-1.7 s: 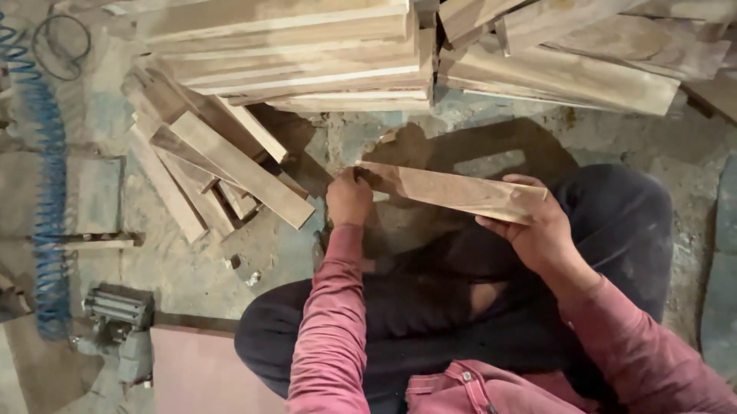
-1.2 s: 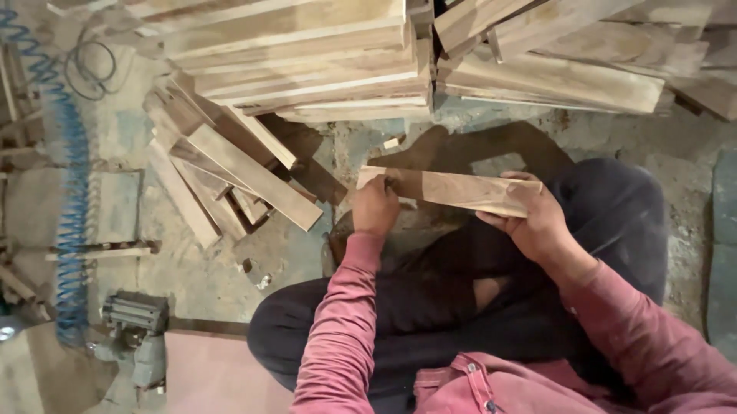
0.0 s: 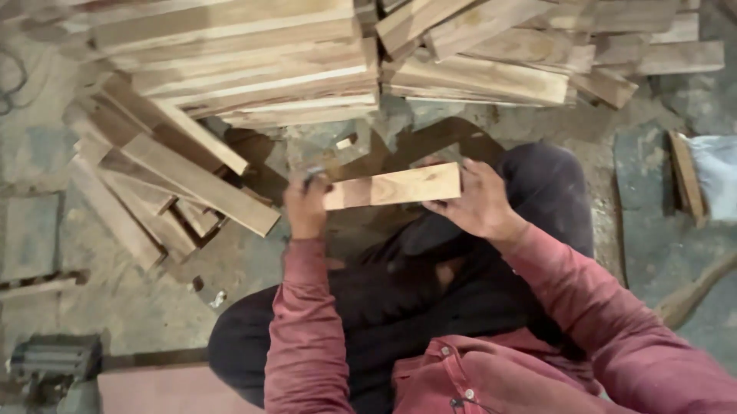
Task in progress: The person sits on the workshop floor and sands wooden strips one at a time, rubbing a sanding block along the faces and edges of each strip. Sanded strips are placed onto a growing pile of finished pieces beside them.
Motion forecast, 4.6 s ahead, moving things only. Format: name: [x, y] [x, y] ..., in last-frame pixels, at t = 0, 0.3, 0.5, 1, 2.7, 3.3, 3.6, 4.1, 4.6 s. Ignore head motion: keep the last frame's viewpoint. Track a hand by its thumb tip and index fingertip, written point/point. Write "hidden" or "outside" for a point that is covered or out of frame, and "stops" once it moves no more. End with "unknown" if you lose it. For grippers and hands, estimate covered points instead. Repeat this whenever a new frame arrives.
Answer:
small sanding block: [316, 179] [424, 178] [436, 167] [448, 197] [301, 182] [227, 222] [176, 255] [173, 251] [217, 226]
wooden strip with knot: [391, 187] [384, 184] [382, 182] [392, 175] [549, 182] hidden hidden hidden hidden
pale wooden strip: [200, 184] [200, 184] [200, 184] [200, 184] [200, 184] [200, 184] [200, 184] [255, 171] [366, 195]
left hand: [321, 177]/[322, 171] [412, 188]/[422, 167] [438, 189]/[446, 170] [435, 205]/[452, 186] [297, 191]/[295, 180] [215, 231]/[219, 224] [164, 274]/[166, 263] [159, 270]/[163, 259] [205, 236]/[209, 225]
right hand: [470, 158]/[430, 160] [465, 144]/[432, 157] [461, 149]/[429, 158] [472, 144]/[434, 156] [637, 235]/[629, 207] [432, 34]/[417, 44] [307, 207]/[300, 173] [318, 176]/[308, 176] [433, 184]/[404, 208]

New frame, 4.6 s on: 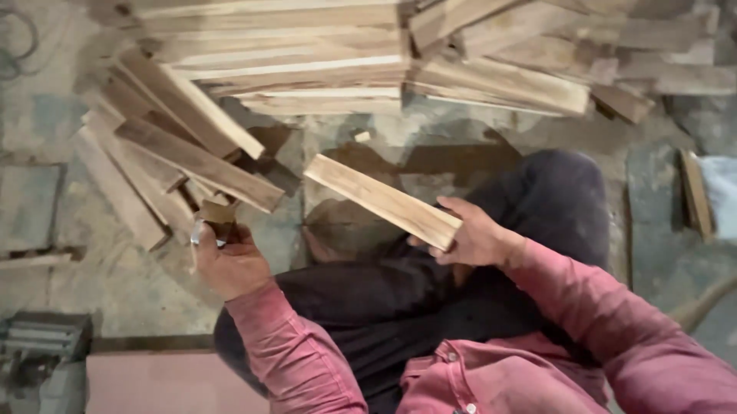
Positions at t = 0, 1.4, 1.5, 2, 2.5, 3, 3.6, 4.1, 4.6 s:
small sanding block: [214, 221] [273, 206] [272, 207] [276, 206] [265, 215] [277, 215] [286, 199] [290, 218] [128, 302]
pale wooden strip: [382, 201] [362, 238] [363, 239] [371, 239] [388, 206] [387, 218] [569, 219] hidden hidden
left hand: [201, 230]/[206, 219] [262, 211]/[259, 200] [260, 212]/[255, 202] [266, 212]/[261, 202] [255, 218]/[249, 208] [267, 220]/[260, 210] [278, 203]/[276, 197] [285, 216]/[285, 208] [120, 322]/[118, 306]
right hand: [441, 197]/[409, 219] [382, 248]/[390, 237] [382, 251]/[389, 240] [383, 240]/[370, 230] [405, 186]/[372, 224] [400, 201]/[372, 222] [583, 228]/[521, 227] outside [261, 171]/[276, 136]

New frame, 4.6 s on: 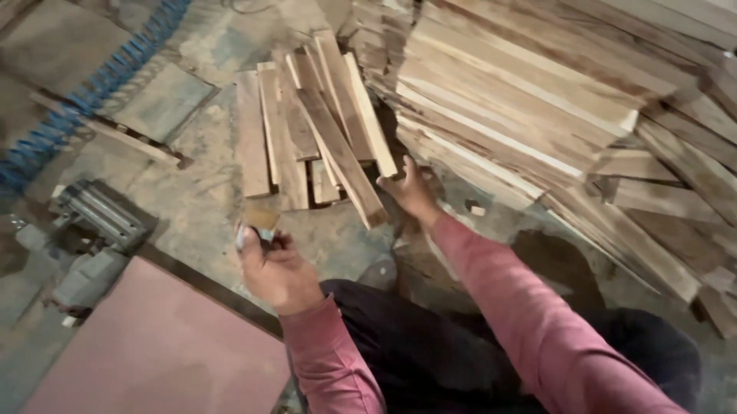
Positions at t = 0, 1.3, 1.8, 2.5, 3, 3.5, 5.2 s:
small sanding block: [260, 223] [278, 210] [374, 225] [449, 251] [492, 284] [496, 283] [478, 293]
wooden strip with streaked grain: [371, 115] [404, 206] [461, 282] [536, 309] [511, 292] [511, 298] [503, 294]
left hand: [248, 235]/[249, 221] [262, 220]/[270, 212] [369, 225]/[367, 216] [446, 256]/[444, 246] [479, 289]/[496, 274] [480, 296]/[498, 284] [494, 314]/[480, 278]
right hand: [382, 183]/[405, 163] [450, 245]/[432, 235] [561, 312]/[504, 306] [532, 344]/[551, 291] [529, 337]/[516, 309] [531, 338]/[517, 312] [510, 356]/[505, 311]

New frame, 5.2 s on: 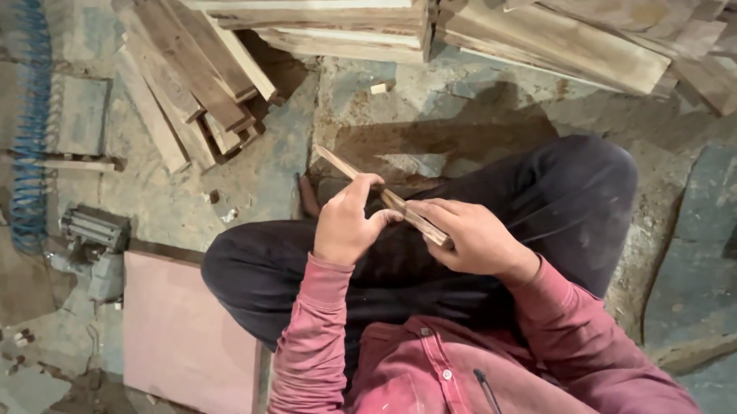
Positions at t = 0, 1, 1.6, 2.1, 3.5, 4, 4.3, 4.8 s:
small sanding block: [378, 198] [359, 198] [315, 167] [333, 168] [328, 142] [330, 139] [331, 140] [328, 149]
wooden strip with streaked grain: [383, 195] [408, 146] [415, 166] [457, 119] hidden hidden hidden [453, 145]
left hand: [401, 213]/[377, 181] [359, 204]/[368, 189] [313, 159]/[306, 155] [334, 162]/[330, 155] [318, 141]/[319, 136] [324, 138]/[324, 136] [327, 133]/[326, 135] [335, 146]/[327, 140]
right hand: [429, 247]/[408, 206] [460, 148]/[441, 132] [506, 210]/[477, 144] [530, 138]/[525, 116] unknown

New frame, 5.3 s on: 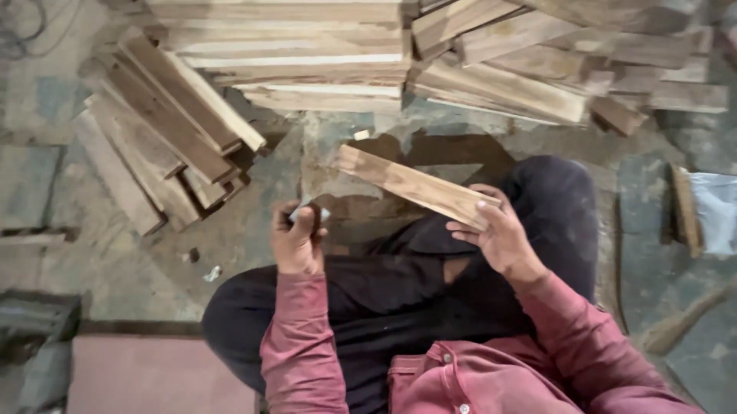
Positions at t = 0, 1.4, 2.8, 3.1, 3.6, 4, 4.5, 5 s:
small sanding block: [309, 212] [313, 216] [429, 206] [418, 202] [438, 212] [414, 218] [305, 219] [304, 216]
wooden strip with streaked grain: [417, 187] [415, 191] [412, 189] [413, 190] [409, 192] [412, 192] [525, 188] hidden
left hand: [303, 211]/[297, 206] [307, 217]/[303, 207] [418, 224]/[430, 209] [406, 203]/[411, 194] [434, 220]/[439, 206] [412, 213]/[412, 205] [297, 216]/[302, 212] [295, 213]/[302, 210]
right hand: [481, 205]/[470, 189] [479, 208]/[469, 192] [477, 199]/[457, 192] [476, 202]/[456, 192] [474, 201]/[455, 189] [475, 199]/[455, 185] [609, 232]/[574, 202] outside

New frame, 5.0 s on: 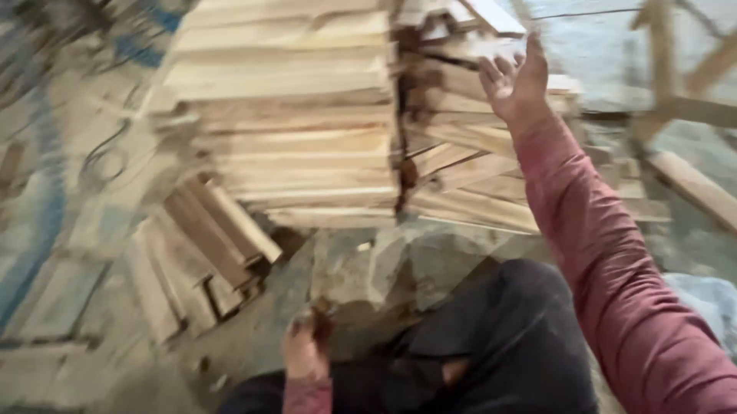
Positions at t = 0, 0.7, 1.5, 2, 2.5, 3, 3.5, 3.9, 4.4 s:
small sanding block: [313, 320] [305, 307] [278, 312] [296, 331] [307, 328] [321, 323] [330, 319] [338, 320] [367, 304]
wooden strip with one dark face: [244, 223] [244, 223] [282, 254] [390, 303] [394, 313] [388, 307] [532, 214] [466, 9] hidden
left hand: [306, 317]/[312, 314] [295, 313]/[299, 301] [274, 318]/[272, 305] [284, 342]/[281, 327] [295, 332]/[294, 319] [309, 329]/[308, 318] [320, 323]/[320, 314] [326, 323]/[326, 311] [361, 304]/[364, 294]
right hand: [531, 45]/[510, 55] [269, 277]/[281, 246] [315, 268]/[314, 262] [461, 315]/[425, 333] [460, 365]/[441, 328] [447, 319]/[426, 322] [601, 283]/[574, 263] [509, 71]/[491, 80] [303, 295]/[309, 262]

